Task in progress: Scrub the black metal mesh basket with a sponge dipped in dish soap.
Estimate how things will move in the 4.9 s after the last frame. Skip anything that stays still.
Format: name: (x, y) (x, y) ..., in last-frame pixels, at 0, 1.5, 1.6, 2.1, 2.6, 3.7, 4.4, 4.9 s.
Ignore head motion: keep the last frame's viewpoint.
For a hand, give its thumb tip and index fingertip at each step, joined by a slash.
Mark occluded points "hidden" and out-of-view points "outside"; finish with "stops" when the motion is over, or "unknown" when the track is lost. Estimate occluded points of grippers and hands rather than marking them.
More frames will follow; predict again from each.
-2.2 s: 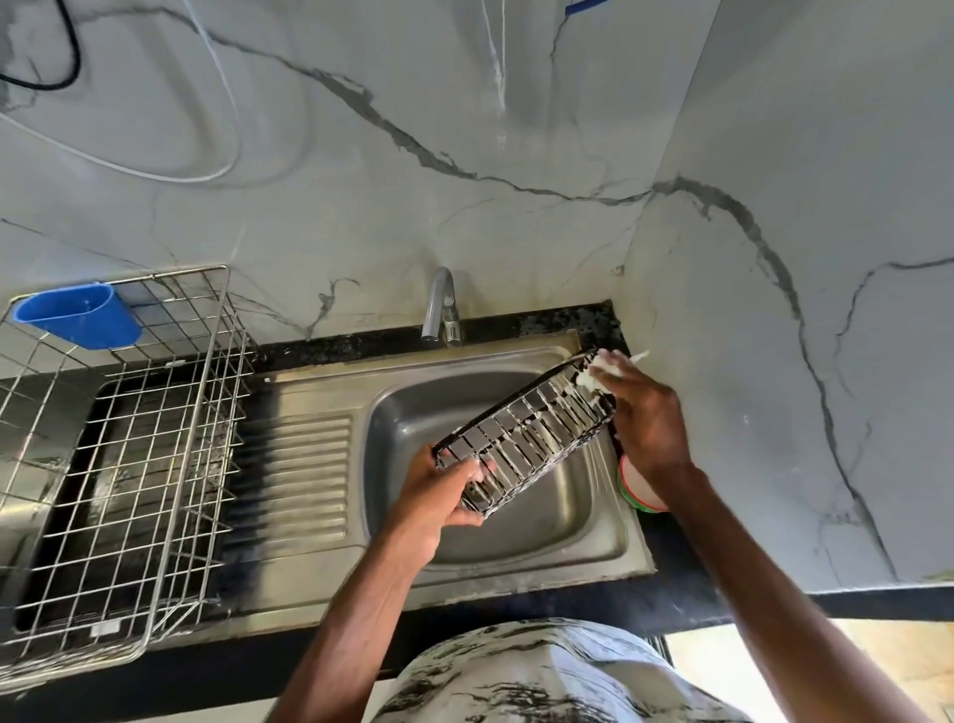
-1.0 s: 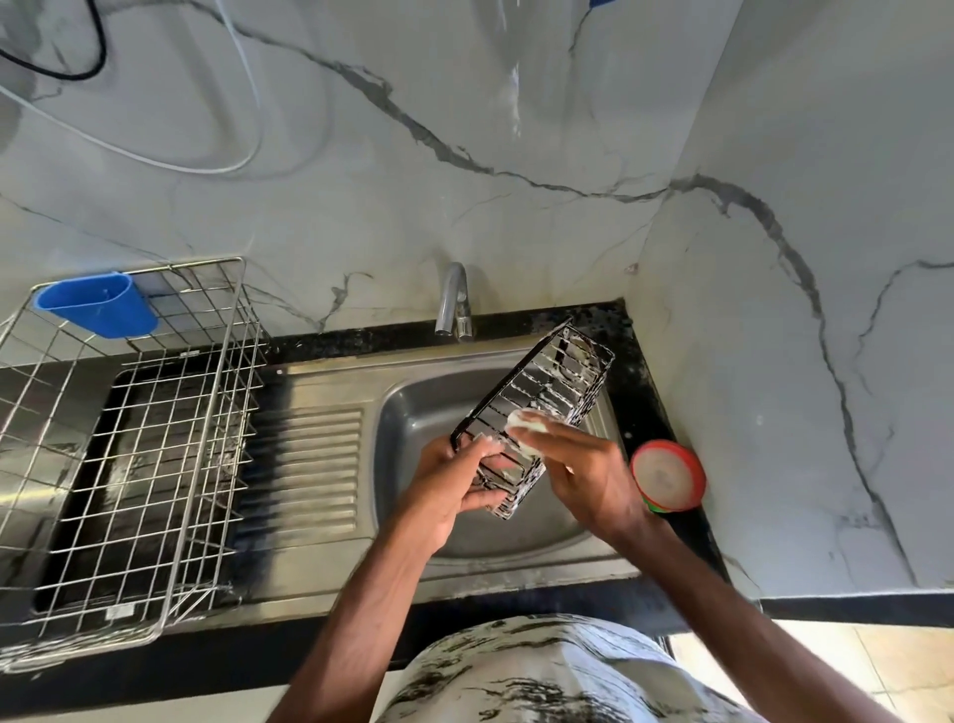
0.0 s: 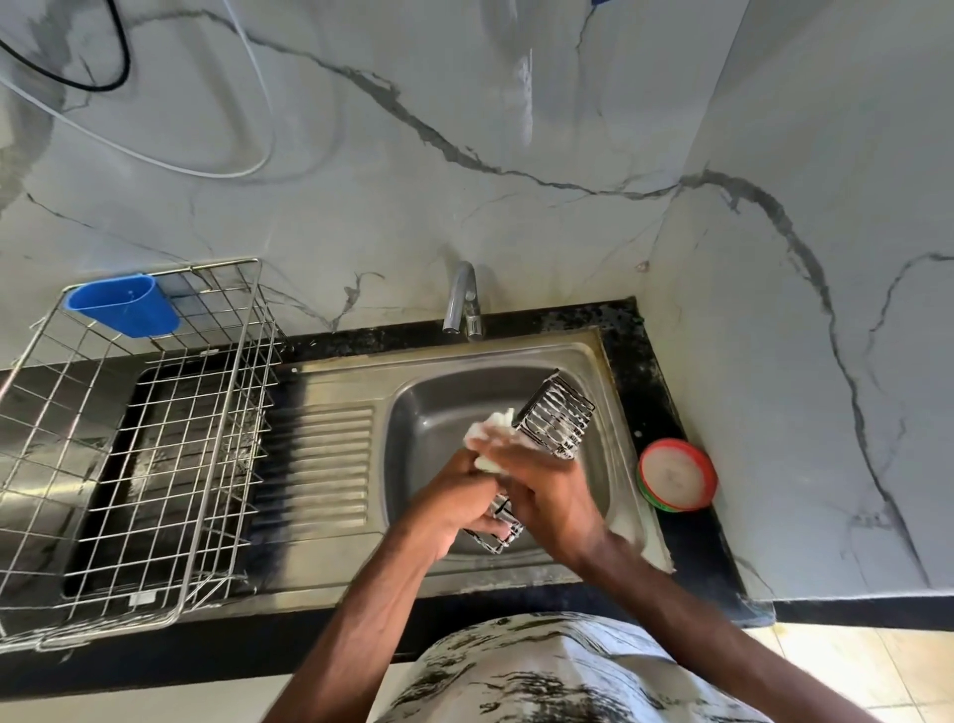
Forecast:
black wire mesh basket: (537, 447) (517, 493) (532, 498) (516, 464) (497, 443) (494, 453) (479, 453) (504, 437)
pale green sponge: (492, 435) (509, 443) (510, 443) (540, 430) (534, 421) (536, 414) (471, 384) (535, 363)
left hand: (506, 477)/(519, 456) (494, 496)/(486, 449) (488, 478)/(481, 449) (496, 477)/(448, 418) (485, 464)/(439, 412) (463, 400)/(420, 373) (502, 458)/(445, 398) (440, 434)/(452, 441)
right hand: (515, 464)/(482, 433) (515, 447)/(493, 438) (520, 442)/(497, 444) (532, 436)/(523, 420) (540, 422)/(508, 404) (543, 420)/(519, 400) (481, 392)/(459, 386) (541, 371)/(526, 344)

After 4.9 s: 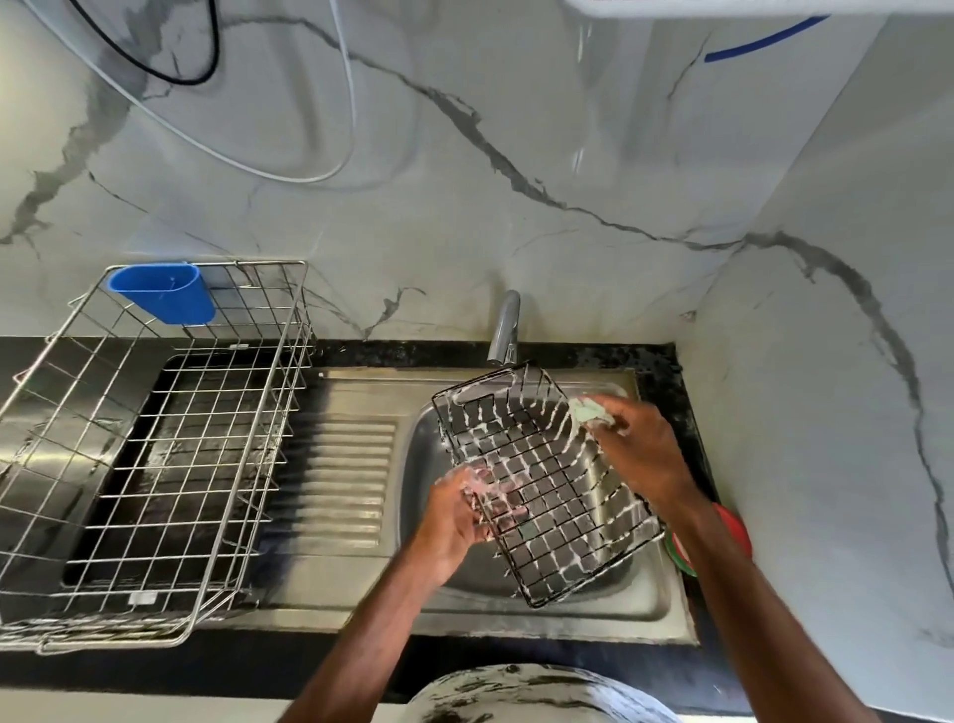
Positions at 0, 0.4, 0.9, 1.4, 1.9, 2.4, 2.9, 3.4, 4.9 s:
black wire mesh basket: (544, 484) (559, 499) (589, 491) (586, 491) (588, 497) (580, 500) (584, 494) (573, 473) (573, 442)
pale green sponge: (587, 413) (552, 413) (512, 429) (542, 409) (549, 420) (548, 413) (539, 435) (511, 460) (533, 512)
left hand: (478, 473)/(489, 481) (509, 474)/(509, 484) (530, 484)/(524, 480) (529, 481)/(522, 472) (526, 494)/(511, 469) (529, 495)/(521, 460) (538, 489)/(525, 451) (535, 480)/(517, 442) (526, 458)/(506, 413)
right hand: (592, 422)/(579, 391) (568, 417)/(554, 386) (535, 457)/(512, 443) (548, 430)/(542, 417) (553, 433)/(547, 405) (578, 417)/(560, 408) (560, 436)/(542, 444) (543, 463)/(521, 470) (534, 509)/(527, 512)

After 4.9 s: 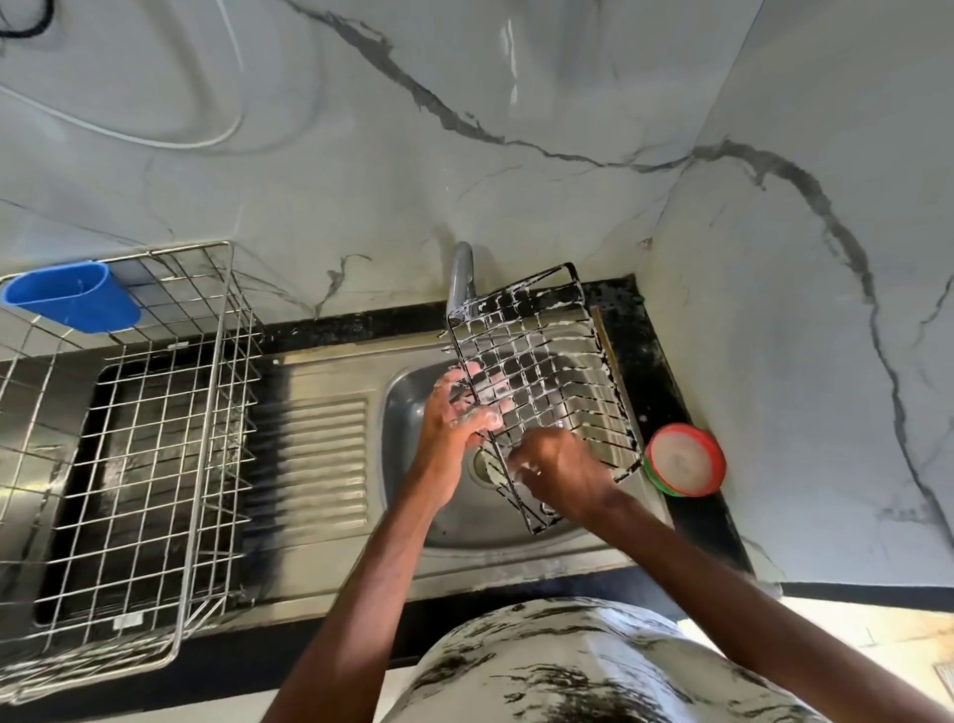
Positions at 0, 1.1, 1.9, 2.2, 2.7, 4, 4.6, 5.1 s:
black wire mesh basket: (544, 391) (542, 397) (534, 395) (532, 403) (521, 403) (506, 414) (523, 429) (512, 423)
pale green sponge: (514, 465) (497, 491) (533, 460) (512, 489) (541, 471) (527, 431) (539, 348) (541, 483)
left hand: (499, 414)/(473, 372) (492, 433)/(456, 402) (520, 413)/(474, 353) (523, 416)/(479, 358) (513, 413)/(458, 363) (506, 374)/(473, 391) (524, 382)/(488, 380) (510, 384)/(474, 379)
right hand: (515, 462)/(509, 466) (525, 482)/(502, 478) (548, 443)/(535, 447) (521, 476)/(519, 493) (570, 498)/(563, 491) (567, 465)/(558, 461) (563, 364)/(547, 345) (585, 488)/(554, 490)

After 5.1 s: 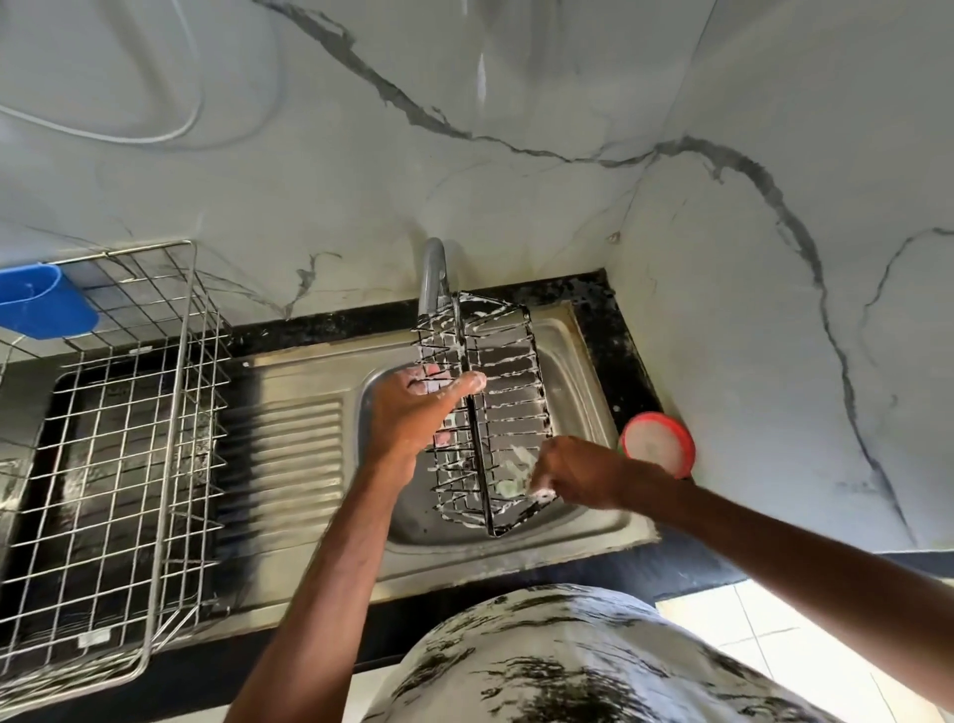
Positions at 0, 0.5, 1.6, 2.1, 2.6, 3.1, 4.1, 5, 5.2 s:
black wire mesh basket: (486, 414) (495, 407) (515, 429) (537, 443) (541, 436) (525, 408) (529, 391) (505, 378) (501, 375)
pale green sponge: (517, 474) (506, 391) (534, 418) (505, 342) (485, 345) (441, 362) (452, 348) (466, 432) (480, 459)
left hand: (482, 376)/(447, 373) (487, 376)/(445, 373) (486, 398)/(472, 414) (506, 417)/(499, 431) (490, 409)/(483, 412) (462, 404)/(461, 393) (465, 369)/(458, 355) (436, 379)/(431, 354) (436, 377)/(428, 352)
right hand: (561, 477)/(530, 481) (523, 396)/(505, 388) (546, 405)/(533, 401) (513, 352)/(518, 334) (492, 355)/(500, 334) (457, 384)/(451, 348) (457, 366)/(456, 332) (489, 442)/(469, 421) (491, 466)/(475, 440)

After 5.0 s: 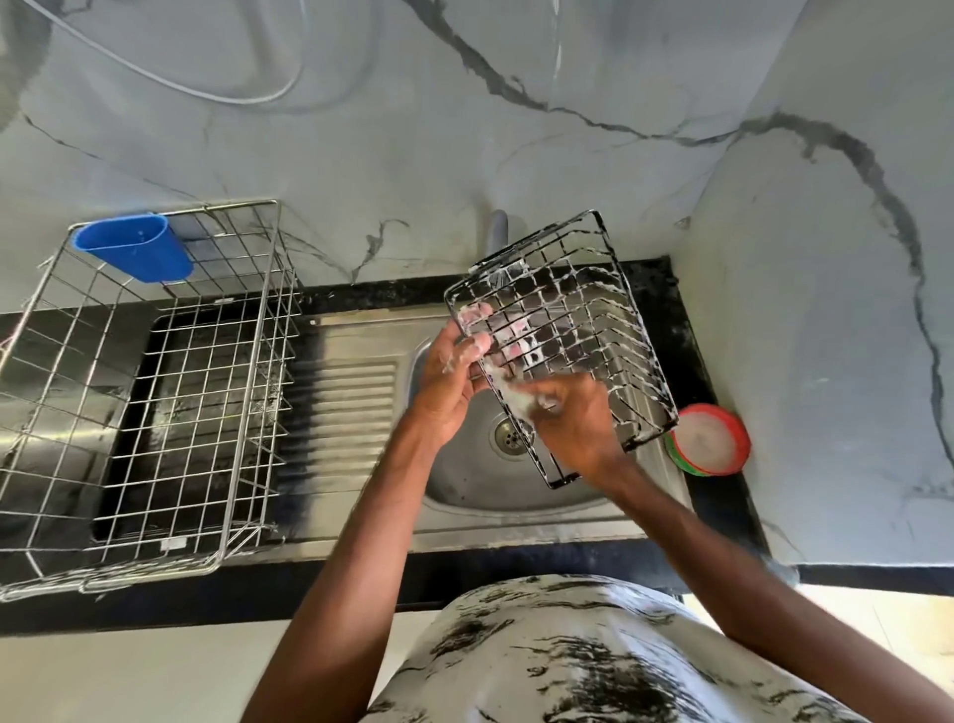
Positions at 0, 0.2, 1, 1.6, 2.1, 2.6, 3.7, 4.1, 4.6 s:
black wire mesh basket: (562, 346) (558, 344) (558, 340) (567, 356) (555, 361) (548, 365) (567, 378) (540, 387) (540, 389)
pale green sponge: (517, 397) (529, 423) (556, 450) (582, 436) (617, 403) (629, 405) (692, 430) hidden hidden
left hand: (495, 339)/(491, 317) (495, 339)/(487, 316) (508, 343)/(482, 308) (531, 347)/(494, 328) (525, 327)/(493, 327) (492, 331)/(475, 333) (517, 343)/(500, 341) (505, 360)/(478, 359) (489, 397)/(494, 323)
right hand: (539, 408)/(521, 386) (539, 431)/(525, 405) (562, 454)/(539, 434) (598, 446)/(574, 438) (630, 412)/(616, 400) (648, 418)/(636, 390) (690, 442)/(687, 437) (656, 393)/(645, 382) (574, 335)/(566, 325)

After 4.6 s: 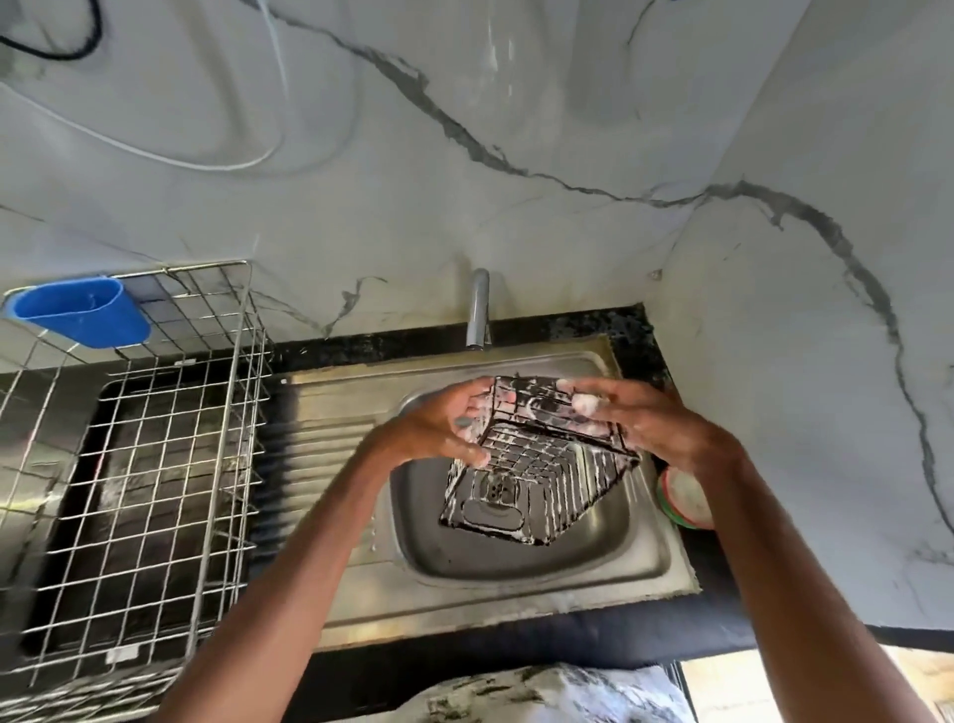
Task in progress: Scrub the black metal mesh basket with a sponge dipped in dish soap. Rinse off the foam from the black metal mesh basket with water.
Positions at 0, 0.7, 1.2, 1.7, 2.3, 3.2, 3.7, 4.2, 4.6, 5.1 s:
black wire mesh basket: (537, 459) (532, 448) (536, 456) (528, 447) (518, 421) (519, 427) (504, 410) (475, 407) (475, 427) (460, 422)
left hand: (484, 469)/(482, 386) (462, 387)/(479, 349) (454, 377)/(471, 333) (481, 390)/(492, 386) (483, 351)/(497, 354) (478, 379)/(476, 376) (484, 382)/(500, 385) (483, 385)/(497, 379) (485, 405)/(495, 397) (464, 397)/(478, 397)
right hand: (573, 407)/(560, 391) (540, 438)/(562, 424) (541, 450)/(567, 433) (533, 444)/(552, 429) (508, 411)/(525, 409) (510, 417)/(525, 415) (499, 392)/(509, 393) (478, 367)/(475, 349) (486, 360)/(487, 377) (445, 379)/(458, 358)

